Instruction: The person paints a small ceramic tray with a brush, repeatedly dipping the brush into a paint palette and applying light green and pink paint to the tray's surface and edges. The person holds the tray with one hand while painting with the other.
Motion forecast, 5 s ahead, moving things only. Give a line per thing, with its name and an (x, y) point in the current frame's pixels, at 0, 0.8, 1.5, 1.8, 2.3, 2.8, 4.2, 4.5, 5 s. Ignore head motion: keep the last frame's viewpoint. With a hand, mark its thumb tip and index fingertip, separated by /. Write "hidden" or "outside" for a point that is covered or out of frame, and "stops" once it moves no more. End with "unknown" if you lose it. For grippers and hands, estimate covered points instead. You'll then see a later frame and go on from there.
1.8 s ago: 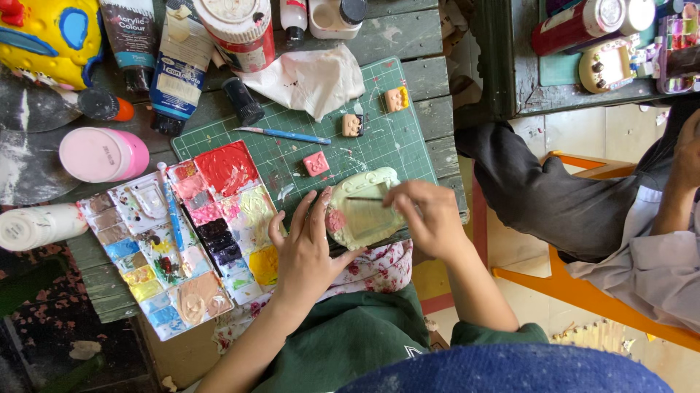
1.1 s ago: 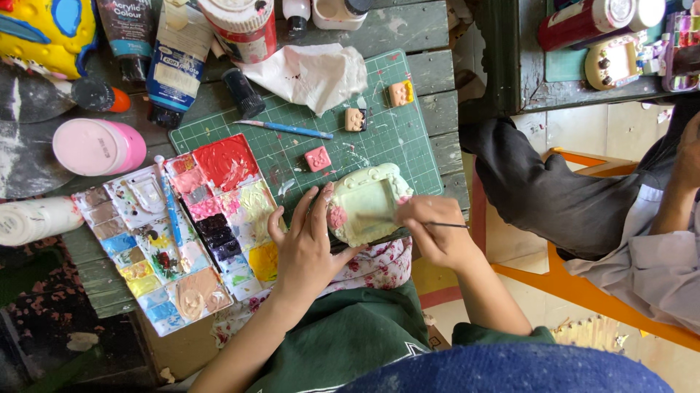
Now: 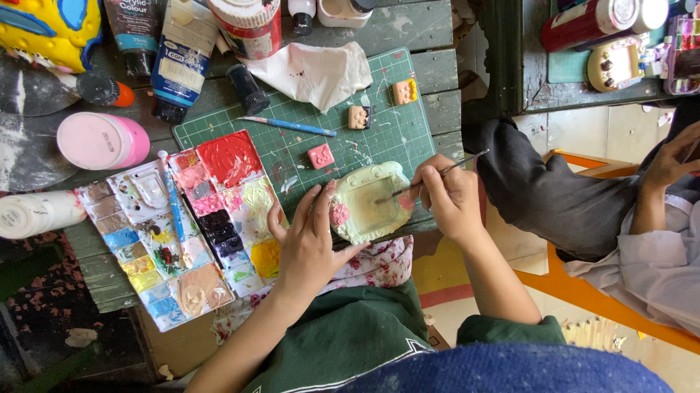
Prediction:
thin dark-handled paintbrush: (431, 178) (424, 247) (400, 233) (394, 231) (389, 232) (391, 255) (402, 204) (413, 206) (402, 205)
left hand: (366, 244)/(327, 187) (361, 251)/(332, 197) (341, 248)/(310, 192) (339, 245)/(308, 189) (335, 249)/(304, 192) (331, 250)/(299, 194) (335, 242)/(302, 185) (338, 241)/(304, 185) (345, 243)/(313, 186)
right hand: (423, 166)/(414, 182) (427, 241)/(420, 242) (400, 226)/(392, 232) (394, 224)/(386, 231) (394, 224)/(384, 227) (393, 248)/(383, 247) (406, 198)/(395, 203) (417, 197)/(404, 202) (402, 198)/(393, 201)

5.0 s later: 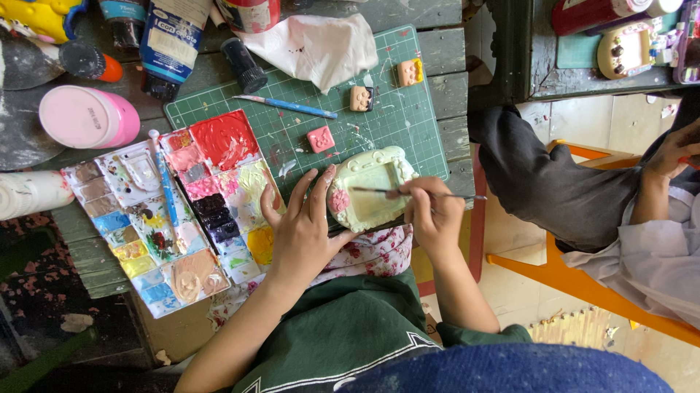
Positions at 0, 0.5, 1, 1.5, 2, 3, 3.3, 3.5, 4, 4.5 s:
thin dark-handled paintbrush: (418, 193) (422, 206) (438, 212) (421, 258) (577, 317) outside outside outside outside outside
white paint bottle: (31, 193) (31, 193) (31, 193) (31, 193) (31, 193) outside outside outside outside outside
white bottle cap: outside outside outside outside outside (290, 320) (366, 343) (376, 337) (377, 358) (372, 368)
left hand: (358, 232)/(327, 171) (361, 231)/(331, 169) (362, 235)/(330, 173) (349, 259)/(316, 195) outside/(190, 343) outside outside outside outside outside
right hand: (419, 187)/(408, 189) (417, 197)/(414, 197) (436, 203)/(432, 202) (415, 251)/(410, 250) (587, 314)/(578, 289) outside outside outside outside outside

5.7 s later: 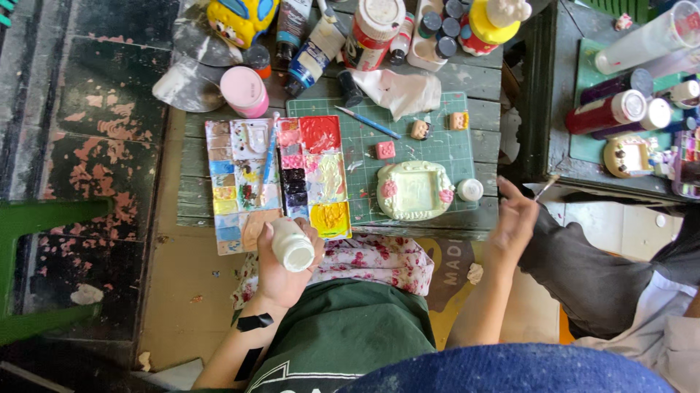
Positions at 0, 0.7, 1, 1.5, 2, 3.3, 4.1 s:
thin dark-handled paintbrush: (525, 210) (413, 224) (389, 210) (363, 196) (365, 278) (310, 253) (376, 205)
white paint bottle: (290, 243) (257, 233) (249, 235) (239, 233) (264, 244) (273, 236) (241, 225)
left hand: (267, 223)/(301, 229) (223, 228)/(264, 231) (215, 230)/(252, 226) (207, 227)/(244, 219) (244, 222)/(268, 227) (248, 213)/(276, 215) (207, 212)/(239, 213)
right hand: (504, 206)/(511, 204) (411, 220)/(412, 219) (390, 210)/(386, 205) (378, 202)/(365, 201) (384, 280)/(386, 276) (311, 260)/(320, 250) (388, 205)/(390, 206)

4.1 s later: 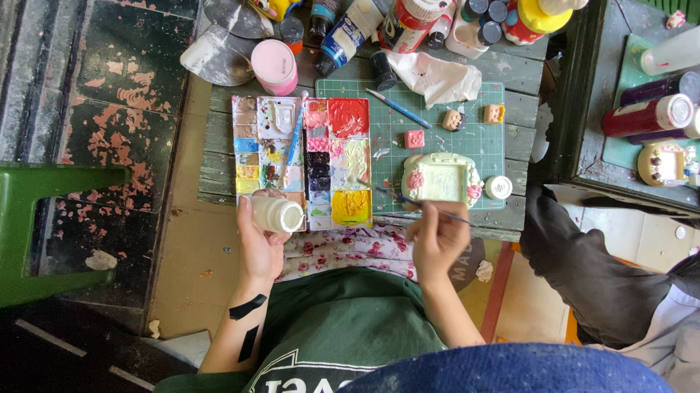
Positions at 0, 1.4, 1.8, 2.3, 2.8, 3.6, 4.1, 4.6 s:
thin dark-handled paintbrush: (418, 203) (386, 272) (354, 247) (383, 240) (414, 188) (393, 187) stops
white paint bottle: (275, 214) (302, 220) (309, 223) (302, 218) (264, 208) (274, 215) (276, 216) (279, 217)
left hand: (241, 197)/(273, 201) (270, 195)/(301, 199) (280, 200)/(308, 200) (273, 197)/(298, 197) (227, 195)/(257, 192) (236, 201)/(269, 196) (239, 202)/(268, 196) (243, 202)/(273, 197)
right hand: (431, 205)/(433, 206) (394, 275)/(406, 272) (354, 254)/(367, 250) (399, 240)/(402, 242) (431, 191)/(431, 196) (402, 195)/(405, 194) (401, 202)/(402, 196) (399, 207)/(398, 205)

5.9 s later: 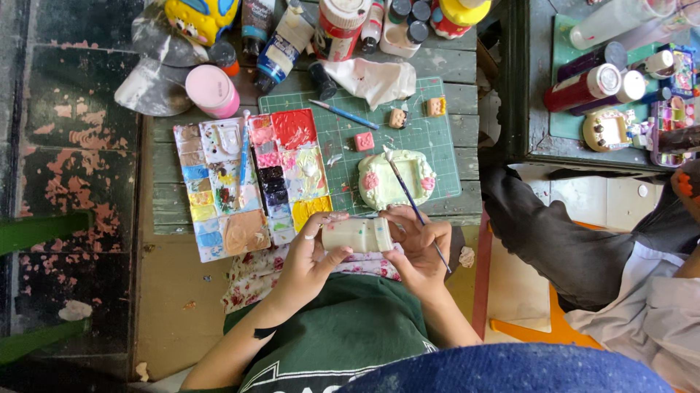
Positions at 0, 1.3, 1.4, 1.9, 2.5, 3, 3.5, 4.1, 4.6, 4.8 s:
thin dark-handled paintbrush: (417, 211) (464, 217) (459, 226) (463, 205) (467, 231) (432, 204) (365, 205) (355, 209) (373, 195) (374, 214)
white paint bottle: (354, 235) (378, 261) (376, 271) (377, 241) (375, 267) (360, 257) (321, 262) (102, 203) (141, 189) (144, 189)
white bottle cap: (385, 235) (413, 258) (410, 270) (410, 232) (404, 269) (389, 250) (347, 252) (78, 200) (131, 187) (134, 187)
left hand: (349, 248)/(344, 219) (363, 240)/(379, 259) (366, 240)/(382, 274) (380, 274)/(362, 235) (358, 238)/(376, 263) (367, 283)/(349, 247) (327, 279)/(306, 246) (123, 210)/(59, 209) (168, 196)/(99, 183) (171, 200)/(103, 184)
right hand: (387, 252)/(422, 239) (403, 274)/(431, 253) (403, 284)/(429, 262) (409, 248)/(437, 232) (388, 283)/(419, 266) (388, 243)/(401, 238) (350, 245)/(346, 240) (389, 203)/(372, 206) (394, 198)/(388, 199) (383, 203)/(377, 206)

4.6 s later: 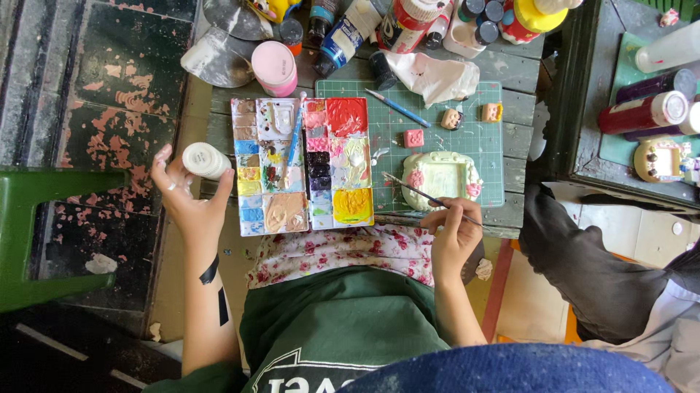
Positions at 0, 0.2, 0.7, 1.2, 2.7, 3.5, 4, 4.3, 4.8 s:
thin dark-handled paintbrush: (433, 200) (433, 220) (402, 225) (424, 207) (400, 181) (400, 189) (408, 186) (399, 181) (405, 184)
left hand: (231, 172)/(172, 150) (234, 176)/(176, 152) (238, 182)/(181, 159) (247, 200)/(193, 190) (336, 221)/(317, 192) stops
right hand: (457, 206)/(449, 205) (445, 210)/(437, 212) (416, 226)/(410, 226) (457, 204)/(444, 207) (412, 189)/(407, 185) (408, 192)/(404, 190) (415, 187)/(407, 181) stops

